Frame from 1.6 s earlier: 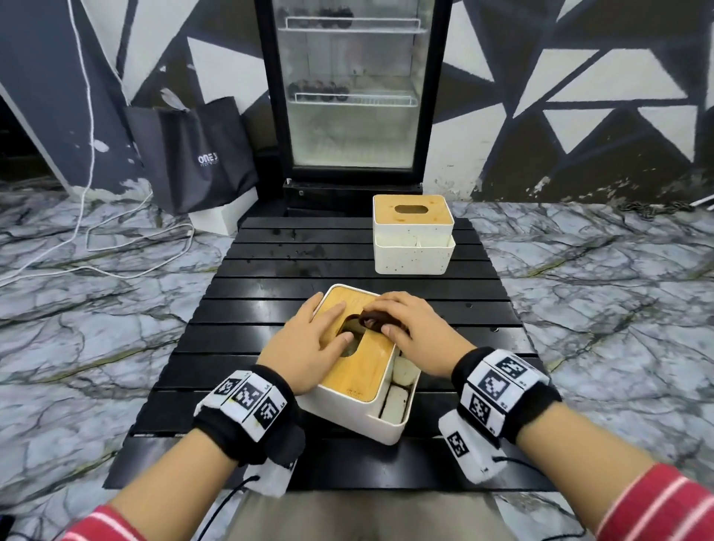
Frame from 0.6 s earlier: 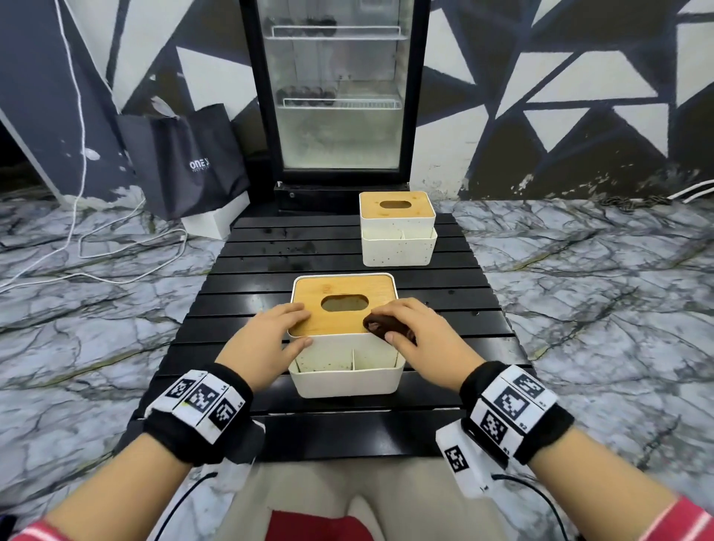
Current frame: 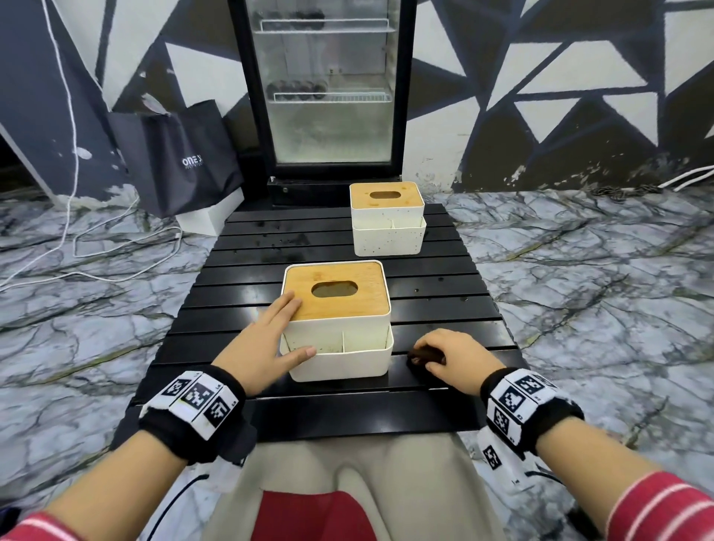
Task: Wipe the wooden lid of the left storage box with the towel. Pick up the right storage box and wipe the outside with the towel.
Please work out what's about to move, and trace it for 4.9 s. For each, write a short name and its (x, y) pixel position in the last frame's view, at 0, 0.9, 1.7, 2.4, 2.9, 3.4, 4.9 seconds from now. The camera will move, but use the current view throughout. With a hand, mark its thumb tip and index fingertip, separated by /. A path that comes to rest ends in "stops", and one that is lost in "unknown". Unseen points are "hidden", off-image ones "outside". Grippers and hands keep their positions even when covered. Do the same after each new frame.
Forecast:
white storage box with wooden lid: (337, 320) (335, 321) (270, 254) (264, 221) stops
left hand: (320, 351)/(300, 295) (307, 359)/(302, 301) (243, 278)/(242, 239) (239, 239)/(238, 205) (236, 241)/(237, 209) (239, 242)/(235, 206) (361, 234)/(368, 205)
right hand: (429, 364)/(414, 349) (373, 351)/(367, 304) (296, 272)/(295, 245) (284, 234)/(287, 211) (284, 235)/(285, 211) (286, 236)/(286, 211) (415, 232)/(404, 209)

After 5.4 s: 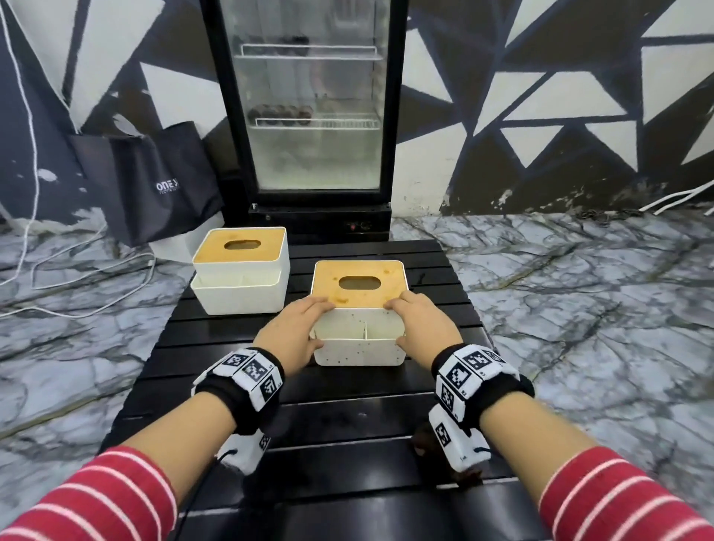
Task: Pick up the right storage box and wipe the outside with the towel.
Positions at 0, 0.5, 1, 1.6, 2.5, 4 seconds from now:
speckled white storage box with wooden lid: (359, 312) (332, 389) (325, 403) (324, 399) (324, 390) (328, 366)
dark brown towel: (430, 443) hidden hidden (427, 448) (422, 451) (389, 389)
left hand: (322, 341)/(332, 301) (278, 445)/(292, 388) (282, 469)/(285, 408) (393, 439)/(384, 367) (395, 392)/(387, 349) (345, 386)/(296, 303)
right hand: (404, 332)/(381, 306) (376, 434)/(358, 385) (375, 452)/(357, 399) (421, 464)/(409, 410) (429, 452)/(405, 423) (391, 394)/(377, 362)

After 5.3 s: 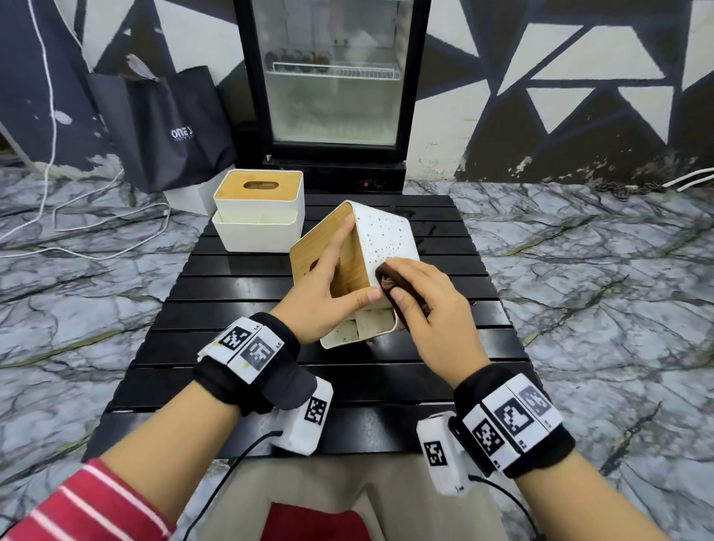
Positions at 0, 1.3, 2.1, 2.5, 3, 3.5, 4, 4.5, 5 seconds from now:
speckled white storage box with wooden lid: (356, 270) (359, 272) (362, 271) (367, 274) (372, 275) (379, 276) (372, 271) (368, 269) (362, 267)
dark brown towel: (396, 287) (395, 288) (407, 275) (393, 267) (400, 259) (408, 243) (394, 233) (416, 256) (407, 280)
left hand: (382, 291)/(354, 213) (375, 284)/(352, 211) (376, 283)/(357, 206) (387, 287)/(370, 205) (394, 289)/(378, 208) (397, 293)/(387, 212) (389, 284)/(377, 204) (381, 276)/(367, 204) (373, 273)/(355, 204)
right hand: (396, 291)/(385, 264) (401, 295)/(395, 265) (409, 279)/(404, 250) (398, 271)/(392, 239) (403, 264)/(398, 231) (409, 245)/(406, 213) (402, 240)/(391, 204) (419, 265)/(412, 235) (409, 289)/(400, 258)

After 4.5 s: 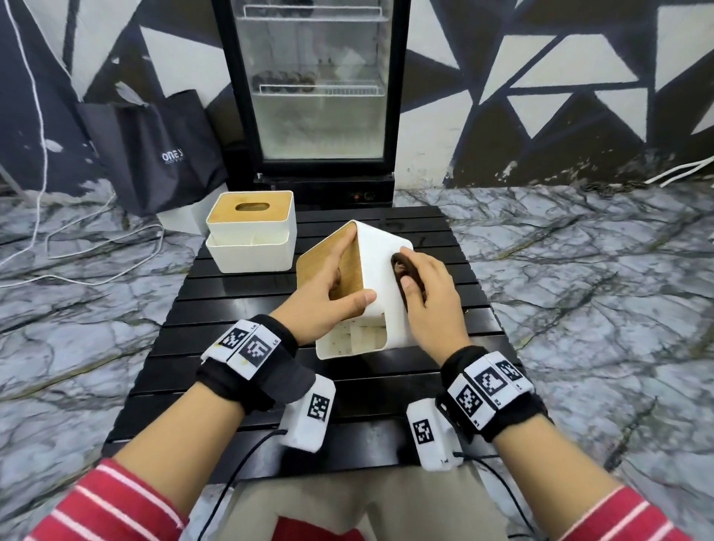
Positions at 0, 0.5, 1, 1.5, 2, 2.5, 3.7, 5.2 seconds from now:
speckled white storage box with wooden lid: (358, 288) (353, 286) (353, 284) (355, 286) (358, 289) (359, 288) (352, 293) (347, 318)
dark brown towel: (405, 272) (397, 296) (387, 293) (382, 273) (382, 250) (389, 235) (379, 297) (408, 317)
left hand: (372, 294)/(354, 225) (364, 291)/(343, 225) (371, 289)/(349, 222) (373, 296)/(354, 227) (376, 300)/(355, 228) (371, 300)/(351, 226) (373, 311)/(347, 231) (353, 363)/(363, 296)
right hand: (408, 280)/(400, 252) (399, 305)/(389, 275) (391, 302)/(381, 270) (387, 282)/(377, 249) (386, 262)/(376, 229) (395, 245)/(386, 217) (383, 309)/(373, 274) (408, 310)/(390, 288)

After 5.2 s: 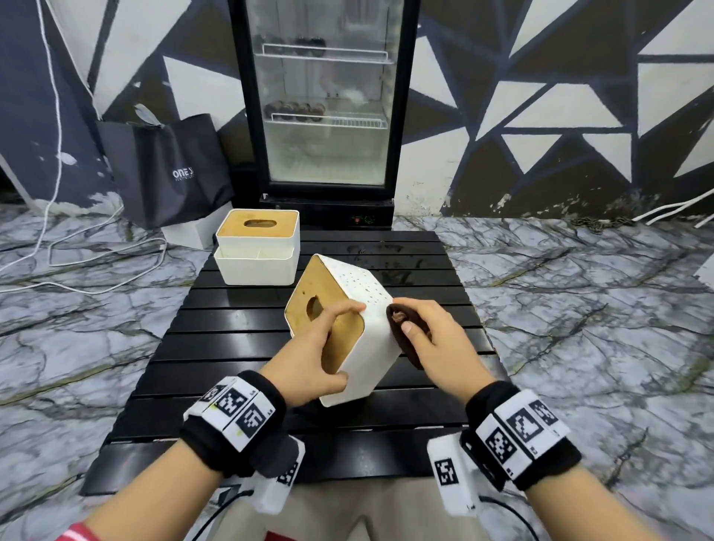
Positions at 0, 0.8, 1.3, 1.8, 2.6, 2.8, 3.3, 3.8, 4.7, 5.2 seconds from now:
speckled white storage box with wooden lid: (348, 327) (352, 323) (361, 322) (360, 321) (361, 321) (362, 320) (362, 321) (364, 321) stops
dark brown towel: (405, 329) (409, 326) (397, 333) (394, 332) (384, 327) (391, 339) (400, 328) (400, 317) (390, 315) (380, 311)
left hand: (352, 370)/(364, 306) (368, 351)/(343, 273) (384, 355)/(359, 273) (381, 354)/(357, 272) (381, 350)/(362, 269) (374, 329)/(356, 263) (376, 340)/(355, 262) (380, 346)/(364, 265) (380, 348)/(365, 268) (385, 347)/(370, 267)
right hand: (405, 322)/(389, 301) (407, 323)/(396, 299) (399, 332)/(390, 305) (394, 335)/(382, 308) (388, 328)/(374, 302) (394, 340)/(381, 315) (401, 329)/(390, 303) (401, 313)/(391, 289) (393, 317)/(385, 289) (385, 308)/(374, 281)

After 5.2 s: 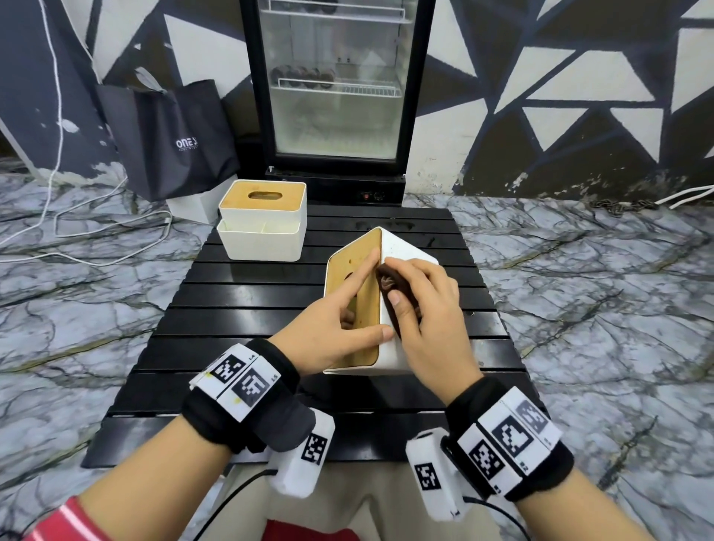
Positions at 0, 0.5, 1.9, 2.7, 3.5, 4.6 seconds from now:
speckled white storage box with wooden lid: (379, 301) (386, 303) (370, 303) (371, 306) (369, 309) (370, 347)
dark brown towel: (393, 290) (406, 266) (395, 313) (389, 317) (390, 278) (417, 296)
left hand: (397, 330)/(383, 243) (398, 329)/(386, 246) (387, 329)/(364, 244) (391, 337)/(366, 248) (386, 344)/(365, 255) (373, 332)/(360, 248)
right hand: (397, 288)/(387, 257) (409, 267)/(399, 239) (400, 319)/(390, 288) (397, 324)/(386, 290) (395, 283)/(387, 253) (418, 290)/(400, 264)

